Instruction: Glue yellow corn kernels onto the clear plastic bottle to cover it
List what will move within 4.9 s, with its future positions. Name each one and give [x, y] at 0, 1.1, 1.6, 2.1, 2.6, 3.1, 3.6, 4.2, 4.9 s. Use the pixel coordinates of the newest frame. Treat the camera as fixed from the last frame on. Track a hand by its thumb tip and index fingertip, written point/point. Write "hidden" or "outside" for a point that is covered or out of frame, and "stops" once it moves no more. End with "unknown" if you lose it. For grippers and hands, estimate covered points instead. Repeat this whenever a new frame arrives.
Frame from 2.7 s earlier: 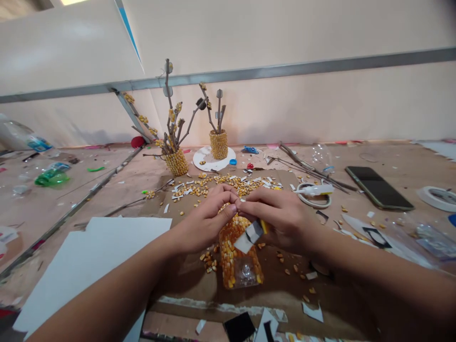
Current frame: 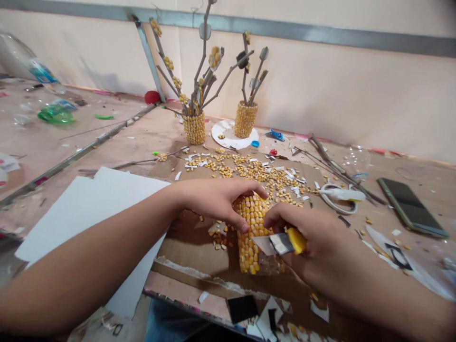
yellow utility knife: [284, 243] hidden hidden [355, 194] [354, 199] [293, 198] [288, 198] [279, 187] [276, 185]
plastic bottle partly covered in corn kernels: [257, 235] hidden hidden [270, 233] stops

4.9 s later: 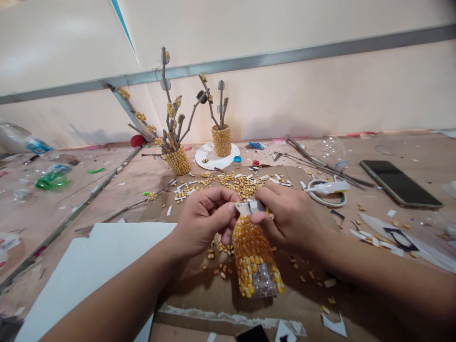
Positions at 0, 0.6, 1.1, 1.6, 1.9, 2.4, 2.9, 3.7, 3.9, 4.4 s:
yellow utility knife: [252, 207] [282, 235] [278, 253] [273, 266] [269, 250] [264, 246] [280, 268] [277, 279] [280, 262] [277, 262]
left hand: [242, 204]/[239, 211] [259, 212]/[247, 219] [237, 267]/[254, 207] [244, 267]/[257, 206] [241, 265]/[257, 206] [240, 266]/[258, 208] stops
right hand: [250, 215]/[261, 213] [255, 220]/[245, 216] [282, 261]/[285, 274] [288, 276]/[281, 286] [274, 263]/[279, 263] [272, 261]/[269, 260] [286, 266]/[279, 282] [291, 262]/[273, 275] [294, 256]/[269, 264] [285, 264]/[272, 268]

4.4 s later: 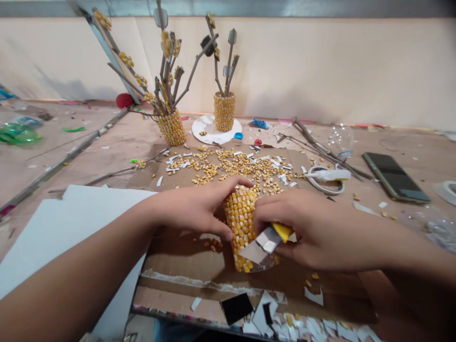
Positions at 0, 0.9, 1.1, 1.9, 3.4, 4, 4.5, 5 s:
yellow utility knife: [269, 239] [264, 223] [275, 208] [283, 172] [292, 152] [277, 190] [282, 200] [264, 194]
left hand: [232, 238]/[253, 188] [232, 238]/[254, 196] [230, 241]/[254, 191] [203, 177]/[208, 181] [204, 177]/[206, 182] [232, 178]/[229, 187] [250, 187]/[245, 191] [250, 194]/[245, 197]
right hand: [278, 242]/[264, 245] [259, 233]/[264, 236] [269, 219]/[262, 224] [268, 180]/[269, 177] [272, 159]/[285, 161] [260, 189]/[247, 179] [254, 193]/[253, 185] [256, 213]/[266, 195]

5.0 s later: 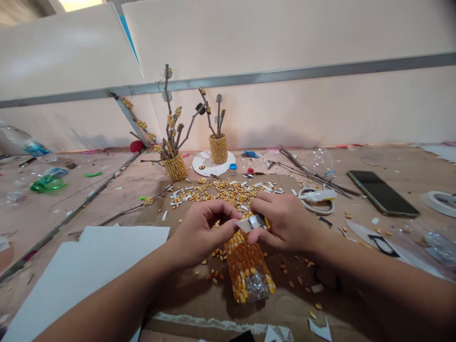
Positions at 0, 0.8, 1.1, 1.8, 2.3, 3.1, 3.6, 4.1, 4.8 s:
yellow utility knife: [254, 222] [263, 197] [269, 223] [262, 224] [259, 223] [262, 261] [256, 247] [282, 178] [265, 185]
left hand: [242, 224]/[239, 226] [239, 230]/[237, 234] [238, 219]/[235, 222] [240, 221]/[242, 225] [241, 217]/[243, 221] [245, 249]/[247, 225] [242, 247]/[249, 223] [243, 251]/[249, 218] [214, 200]/[220, 200]
right hand: [245, 240]/[259, 223] [255, 209]/[269, 211] [251, 217]/[253, 214] [256, 224]/[247, 223] [261, 226]/[248, 223] [276, 268]/[280, 270] [267, 262]/[271, 257] [265, 186]/[279, 196] [262, 193]/[262, 185]

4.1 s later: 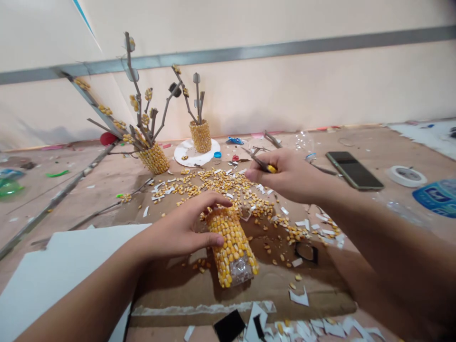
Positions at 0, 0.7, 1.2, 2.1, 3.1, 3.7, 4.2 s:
yellow utility knife: [262, 163] [249, 172] [247, 181] [259, 172] [237, 200] [236, 207] [236, 197]
left hand: [226, 240]/[231, 208] [196, 192]/[202, 191] [197, 188]/[200, 191] [209, 202]/[214, 207] [211, 200]/[218, 203] [215, 203]/[216, 208] [212, 206]/[214, 209]
right hand: [246, 174]/[260, 182] [246, 181]/[246, 173] [252, 185]/[245, 183] [252, 177]/[250, 178] [230, 202]/[218, 199] [224, 209]/[216, 212] [215, 206]/[234, 203]

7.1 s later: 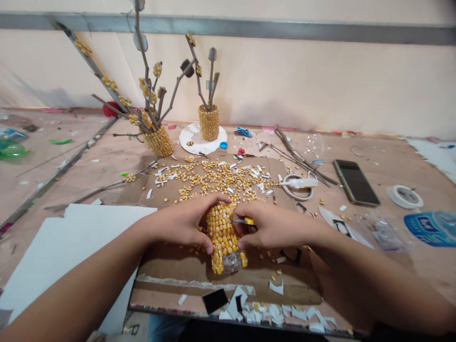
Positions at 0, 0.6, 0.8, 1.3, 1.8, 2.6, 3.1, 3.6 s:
yellow utility knife: [244, 220] [277, 174] [267, 179] [252, 191] [250, 195] [254, 196] [233, 224] [230, 230]
left hand: [213, 254]/[232, 204] [216, 210]/[211, 198] [207, 184]/[199, 190] [201, 180]/[202, 186] [202, 179]/[203, 184] [224, 215]/[231, 217] [220, 212]/[217, 217] [217, 222]/[220, 223]
right hand: [243, 246]/[243, 237] [259, 185]/[264, 189] [261, 187]/[264, 191] [252, 199]/[250, 202] [256, 201]/[254, 205] [228, 212]/[238, 208] [232, 237]/[236, 226] [232, 244]/[231, 232]

